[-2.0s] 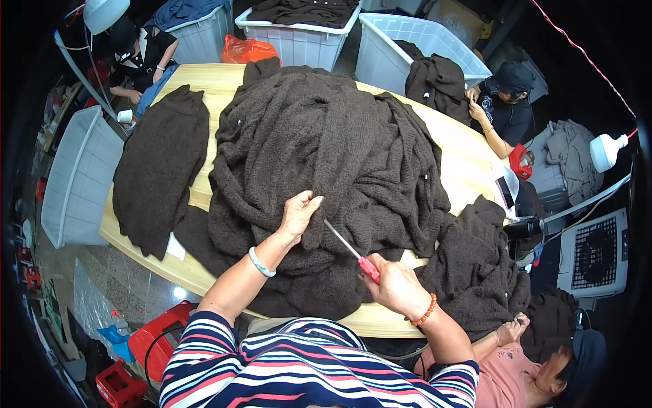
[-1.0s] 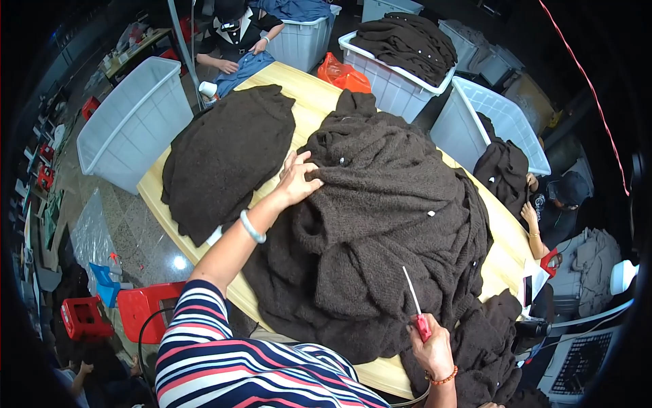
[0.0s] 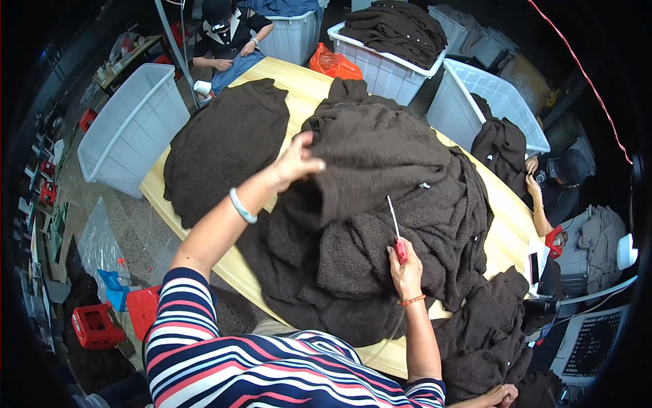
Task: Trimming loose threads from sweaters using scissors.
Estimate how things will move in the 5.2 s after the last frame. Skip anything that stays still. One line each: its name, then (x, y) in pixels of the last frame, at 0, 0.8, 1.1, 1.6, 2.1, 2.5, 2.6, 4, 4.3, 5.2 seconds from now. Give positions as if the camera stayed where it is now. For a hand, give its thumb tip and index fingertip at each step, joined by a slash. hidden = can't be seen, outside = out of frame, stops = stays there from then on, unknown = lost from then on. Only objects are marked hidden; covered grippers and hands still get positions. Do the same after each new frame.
red air blow gun with metal nozzle: (400, 248) (402, 254) (402, 252) (411, 259) (413, 264) (453, 301) (456, 307) (437, 317) (433, 317) (428, 296)
dark brown knit sweater: (367, 168) (325, 136) (202, 135) (123, 147) hidden hidden hidden hidden hidden hidden
dark brown knit sweater: hidden hidden hidden (369, 218) (369, 218) (369, 218) (369, 218) (409, 211) (402, 200) (412, 209)
left hand: (323, 165)/(313, 143) (238, 81)/(241, 72) unknown
right hand: (391, 250)/(400, 239) (396, 262)/(402, 252) (395, 259)/(401, 249) (400, 264)/(407, 251) (403, 265)/(411, 259) (444, 301)/(446, 297) (447, 307)/(446, 306) (431, 319)/(437, 311) (428, 323)/(436, 313) (422, 307)/(429, 303)

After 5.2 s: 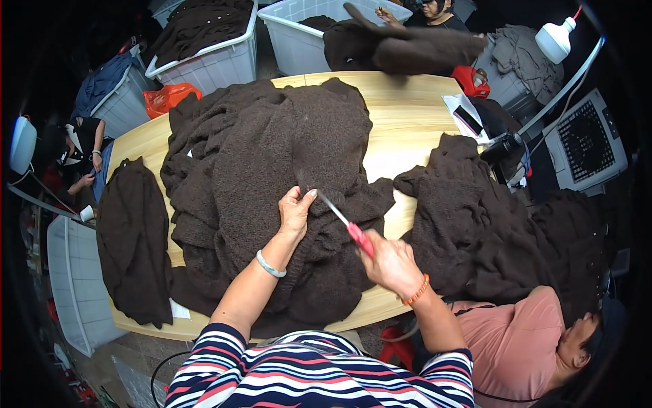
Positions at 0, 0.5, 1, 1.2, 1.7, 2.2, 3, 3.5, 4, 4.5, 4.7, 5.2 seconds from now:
red air blow gun with metal nozzle: (359, 237) (362, 248) (369, 216) (359, 196) (372, 207) (362, 165) (369, 211) (371, 262) (357, 196) (385, 292) (349, 309) (283, 290)
dark brown knit sweater: (290, 168) (288, 164) (292, 163) (295, 169) (297, 159) (298, 156) (292, 170) (292, 173) (293, 180) (278, 194) (278, 191) (281, 201)
left hand: (315, 191)/(312, 189) (315, 189)/(312, 189) (310, 141)/(307, 140) (310, 150)/(308, 150) (305, 128)/(304, 128) (305, 131)/(303, 126) (307, 149)/(305, 148) (314, 180)/(315, 183) (319, 189)/(319, 192) (300, 290)/(293, 272) (277, 310)/(279, 290) (262, 284)/(261, 275)
right hand: (360, 252)/(367, 242) (362, 257)/(363, 241) (368, 229)/(371, 214) (360, 207)/(366, 201) (371, 217)/(370, 206) (362, 177)/(368, 170) (369, 226)/(375, 219) (367, 272)/(374, 261) (356, 213)/(366, 210) (376, 301)/(379, 290) (346, 316)/(346, 302) (287, 298)/(279, 281)

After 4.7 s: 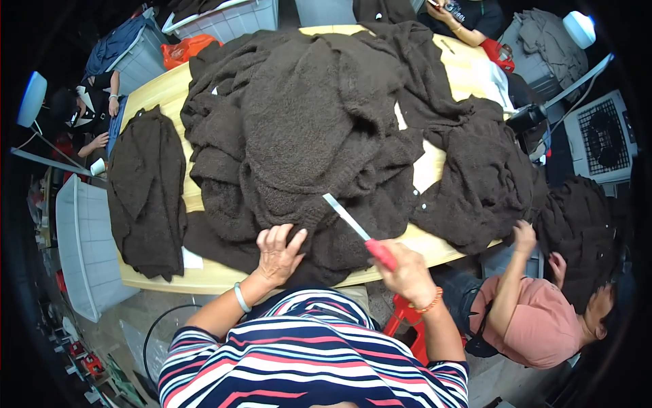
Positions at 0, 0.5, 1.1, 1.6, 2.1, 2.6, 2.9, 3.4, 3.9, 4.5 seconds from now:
red air blow gun with metal nozzle: (380, 253) (317, 222) (495, 85) (382, 64) (413, 134) (394, 161) (362, 189) (382, 191) (361, 220) (385, 232)
dark brown knit sweater: (311, 128) (320, 128) (310, 120) (319, 119) (313, 116) (318, 120) (306, 123) (301, 114) (307, 130) (326, 119)
left hand: (299, 257)/(305, 232) (293, 218)/(294, 205) (179, 111)/(181, 102) (279, 177)/(269, 146) (362, 146)/(365, 109) (361, 154)/(366, 116) (358, 158)/(359, 120) (282, 147)/(273, 126) (294, 176)/(287, 161) (328, 150)/(322, 146)
right hand: (376, 261)/(377, 245) (320, 231)/(315, 210) (457, 105)/(455, 84) (382, 78)/(385, 70) (413, 148)/(420, 139) (397, 175)/(404, 165) (370, 204)/(376, 189) (381, 205)/(385, 193) (366, 232)/(369, 219) (384, 242)/(392, 232)

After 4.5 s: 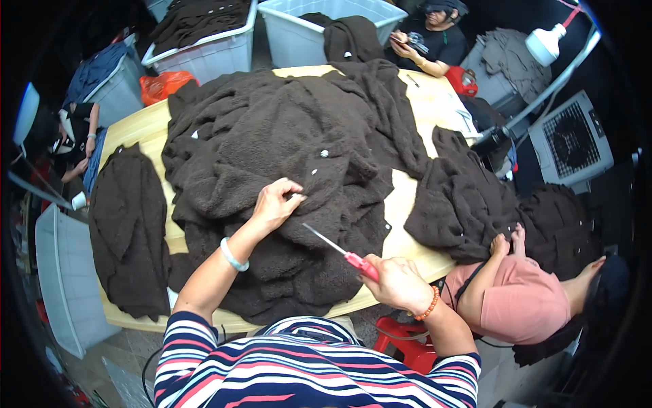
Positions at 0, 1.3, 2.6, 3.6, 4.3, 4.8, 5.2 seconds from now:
red air blow gun with metal nozzle: (360, 265) (353, 239) (375, 270) hidden (406, 222) (344, 226) (341, 245)
dark brown knit sweater: (295, 163) (311, 177) (299, 163) (482, 127) (464, 204) stops
dark brown knit sweater: hidden hidden hidden (399, 132) (399, 132) (272, 217) (280, 227)
left hand: (300, 193)/(294, 190) (300, 161)/(295, 163) (342, 189)/(357, 132) (540, 141)/(540, 129) (277, 216)/(268, 189) (318, 295)/(322, 287) (335, 315)/(336, 308)
right hand: (360, 274)/(367, 264) (359, 254)/(366, 250) (373, 277)/(379, 273) (438, 190)/(442, 171) (404, 230)/(403, 213) (341, 244)/(339, 209) (335, 253)/(339, 244)

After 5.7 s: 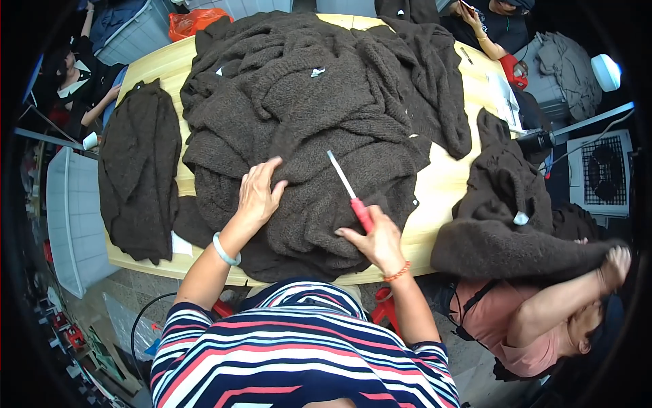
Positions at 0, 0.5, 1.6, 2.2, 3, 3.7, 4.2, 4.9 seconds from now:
red air blow gun with metal nozzle: (362, 213) (484, 171) (386, 138) (498, 161) (418, 162) (358, 121) (379, 143) (408, 158)
dark brown knit sweater: (331, 178) (318, 176) (343, 65) (321, 67) (322, 95) (316, 95) (329, 102) (326, 98)
left hand: (284, 184)/(276, 157) (188, 93)/(194, 85) (280, 93)/(263, 62) (167, 54)/(186, 36) (289, 66)/(281, 62) (290, 71)/(292, 71) (297, 79)/(303, 80) (351, 99)/(348, 101)
right hand: (348, 227)/(367, 216) (458, 180)/(465, 172) (379, 153)/(396, 138) (468, 192)/(466, 157) (408, 168)/(414, 159) (354, 132)/(365, 127) (373, 153)/(386, 151) (399, 165)/(408, 160)

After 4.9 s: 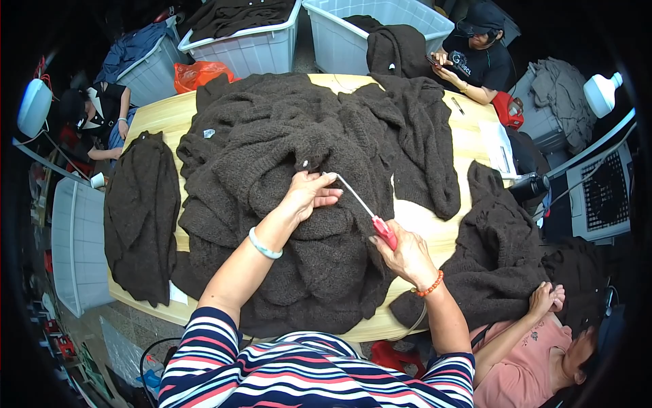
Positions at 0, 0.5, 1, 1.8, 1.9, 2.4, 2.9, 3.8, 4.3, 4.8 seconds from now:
red air blow gun with metal nozzle: (383, 232) (375, 238) (384, 246) (337, 269) (339, 260) (534, 241) (452, 157) (332, 236) (421, 315) (371, 259)
dark brown knit sweater: (306, 173) (312, 171) (309, 177) (293, 189) (294, 189) (286, 244) (316, 184) (311, 191) (277, 236) (299, 182)
left hand: (330, 173)/(329, 174) (321, 170)/(320, 177) (324, 174)/(321, 177) (256, 189)/(240, 166) (242, 185)/(238, 170) (93, 227)/(123, 182) (228, 131)/(211, 121) (276, 282)/(276, 271) (162, 177)/(162, 171) (298, 223)/(299, 200)
right hand: (374, 239)/(384, 233) (371, 246)/(380, 240) (378, 252)/(389, 249) (328, 286)/(346, 262) (335, 273)/(347, 255) (519, 251)/(533, 220) (433, 166)/(452, 144) (317, 254)/(329, 224) (386, 341)/(392, 310) (360, 264)/(370, 256)

